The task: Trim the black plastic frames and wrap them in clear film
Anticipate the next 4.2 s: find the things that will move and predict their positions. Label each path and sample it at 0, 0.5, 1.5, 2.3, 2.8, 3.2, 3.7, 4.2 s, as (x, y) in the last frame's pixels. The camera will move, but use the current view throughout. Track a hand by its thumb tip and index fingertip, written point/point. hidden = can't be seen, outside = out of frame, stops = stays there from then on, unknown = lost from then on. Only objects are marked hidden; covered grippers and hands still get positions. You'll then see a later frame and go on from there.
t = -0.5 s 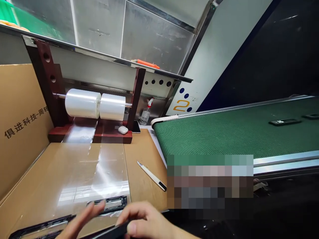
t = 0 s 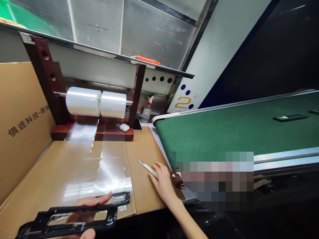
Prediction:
white utility knife: (151, 171) (142, 183) (142, 183) (142, 183) (142, 183) (148, 173) (128, 203) (123, 216)
black plastic frame: (97, 219) (79, 208) (69, 231) (67, 237) outside (56, 235) (61, 229) outside
right hand: (149, 174)/(148, 165) (113, 206)/(113, 185) (107, 231)/(106, 206) (108, 232)/(106, 206) outside/(89, 228) (146, 170)/(147, 166) (137, 202)/(129, 191) (133, 219)/(122, 207)

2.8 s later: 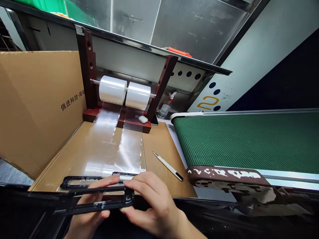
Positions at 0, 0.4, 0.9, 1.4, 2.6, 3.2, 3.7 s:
white utility knife: (168, 166) (165, 163) (153, 179) (151, 185) (163, 201) (161, 202) (160, 203)
black plastic frame: (92, 201) (96, 186) (98, 183) (95, 189) (94, 187) (92, 191) (96, 188)
left hand: (102, 205)/(104, 178) (107, 189)/(108, 174) (110, 188)/(111, 172) (106, 194)/(109, 177) (105, 193)/(103, 174) (103, 196)/(100, 177) (108, 191)/(106, 174)
right hand: (124, 208)/(126, 185) (162, 161)/(163, 158) (158, 182)/(151, 171) (155, 192)/(146, 181) (150, 212)/(141, 188) (148, 211)/(140, 187) (144, 215)/(148, 196)

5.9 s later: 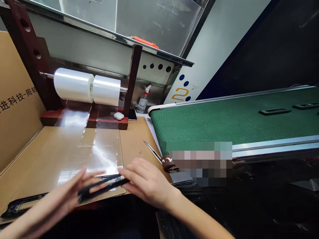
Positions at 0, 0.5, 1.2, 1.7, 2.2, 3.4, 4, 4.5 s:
white utility knife: (154, 153) (154, 153) (154, 153) (154, 153) (151, 149) (126, 161) hidden hidden
black plastic frame: (104, 186) (119, 163) (102, 167) stops
right hand: (121, 187)/(117, 173) (133, 167)/(129, 155) (113, 170)/(111, 160) (111, 169)/(111, 156) (152, 150)/(150, 147) (133, 160)/(131, 156) (114, 176)/(110, 174) (105, 174)/(103, 173)

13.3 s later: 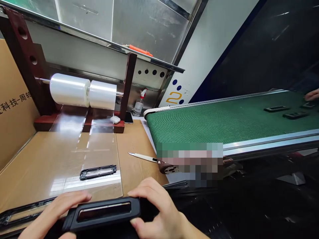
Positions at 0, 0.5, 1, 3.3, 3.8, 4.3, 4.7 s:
white utility knife: (145, 157) (145, 157) (124, 175) (112, 203) (112, 220) (120, 207) (122, 200)
black plastic frame: (102, 213) (72, 210) (48, 207) (37, 217) (47, 208) (54, 201) (76, 207)
right hand: (134, 219)/(130, 195) (130, 170)/(128, 173) (129, 179)/(122, 167) (122, 203)/(111, 194) (112, 232)/(101, 212) (116, 216)/(106, 204) (114, 207)/(99, 213)

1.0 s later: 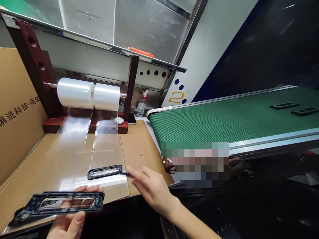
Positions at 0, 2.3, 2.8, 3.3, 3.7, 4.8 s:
white utility knife: (131, 174) (121, 201) (121, 218) (128, 206) (131, 198) (131, 201)
black plastic frame: (59, 205) (51, 214) (59, 206) (66, 199) (86, 205) hidden
left hand: (81, 203)/(79, 185) (70, 212)/(70, 194) unknown
right hand: (136, 178)/(128, 167) (130, 201)/(119, 193) (121, 229)/(110, 210) (124, 214)/(114, 202) (123, 205)/(109, 210) (123, 208)/(109, 214)

